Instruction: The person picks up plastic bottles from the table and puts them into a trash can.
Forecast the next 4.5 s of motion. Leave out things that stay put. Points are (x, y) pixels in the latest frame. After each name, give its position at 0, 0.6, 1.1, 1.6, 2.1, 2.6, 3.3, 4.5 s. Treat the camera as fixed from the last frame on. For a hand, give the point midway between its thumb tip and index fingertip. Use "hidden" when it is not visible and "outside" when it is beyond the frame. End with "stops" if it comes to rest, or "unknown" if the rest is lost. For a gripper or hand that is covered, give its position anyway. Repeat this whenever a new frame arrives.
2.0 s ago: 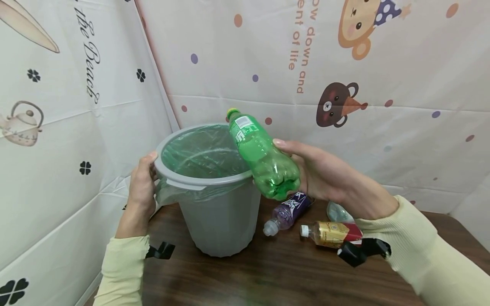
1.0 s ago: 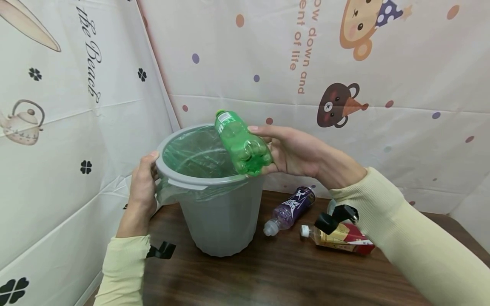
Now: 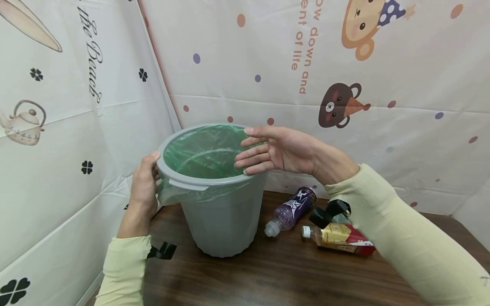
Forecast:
right hand: (246, 137) (246, 138) (250, 137) (256, 138) (267, 141) (283, 148) (307, 163) (339, 188)

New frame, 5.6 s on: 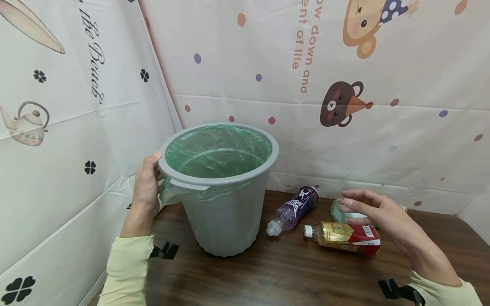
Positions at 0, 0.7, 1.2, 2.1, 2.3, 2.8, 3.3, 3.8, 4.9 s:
right hand: (349, 197) (350, 210) (351, 218) (352, 234) (352, 238) (351, 238) (351, 239) (350, 239) (347, 226)

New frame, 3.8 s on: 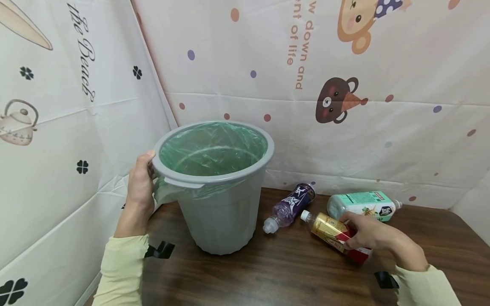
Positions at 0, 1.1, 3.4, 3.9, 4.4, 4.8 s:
red and gold labeled bottle: (338, 235) (336, 225) hidden (318, 180) (314, 170) (306, 163)
right hand: (346, 236) (343, 223) unknown

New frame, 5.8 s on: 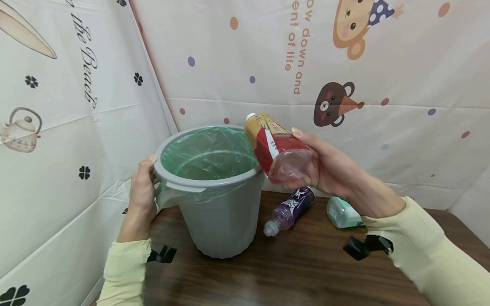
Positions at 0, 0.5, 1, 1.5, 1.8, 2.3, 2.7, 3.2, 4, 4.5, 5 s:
red and gold labeled bottle: (277, 150) (258, 143) (247, 142) (241, 142) (237, 144) (237, 145) (230, 174) stops
right hand: (288, 137) (267, 130) (256, 129) (248, 128) (245, 131) (245, 131) (245, 136) (246, 137) (264, 131) (284, 136) (308, 139)

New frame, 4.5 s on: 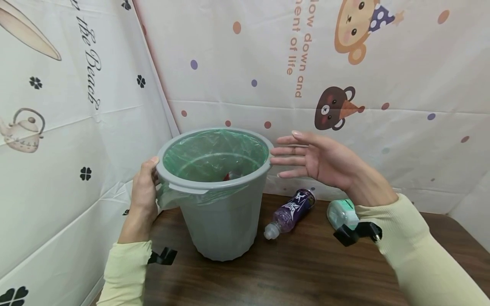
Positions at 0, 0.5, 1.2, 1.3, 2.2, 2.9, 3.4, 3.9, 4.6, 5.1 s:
large mint-green labeled bottle: (343, 213) (343, 213) (343, 213) (343, 213) (343, 213) (343, 213) (343, 213) (343, 213) (374, 218) (374, 219)
right hand: (286, 138) (310, 142) (349, 154) (357, 158) (377, 185) (398, 208) (394, 217) (390, 214) (375, 209) (380, 213)

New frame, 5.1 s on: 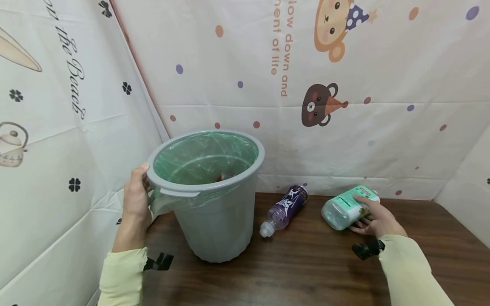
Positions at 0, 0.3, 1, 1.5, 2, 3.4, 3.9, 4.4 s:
large mint-green labeled bottle: (351, 207) (351, 208) (353, 208) (352, 200) (347, 195) (320, 173) (309, 165) (296, 159)
right hand: (368, 203) (370, 202) (375, 203) (374, 196) (367, 190) (335, 162) (322, 153) (308, 146)

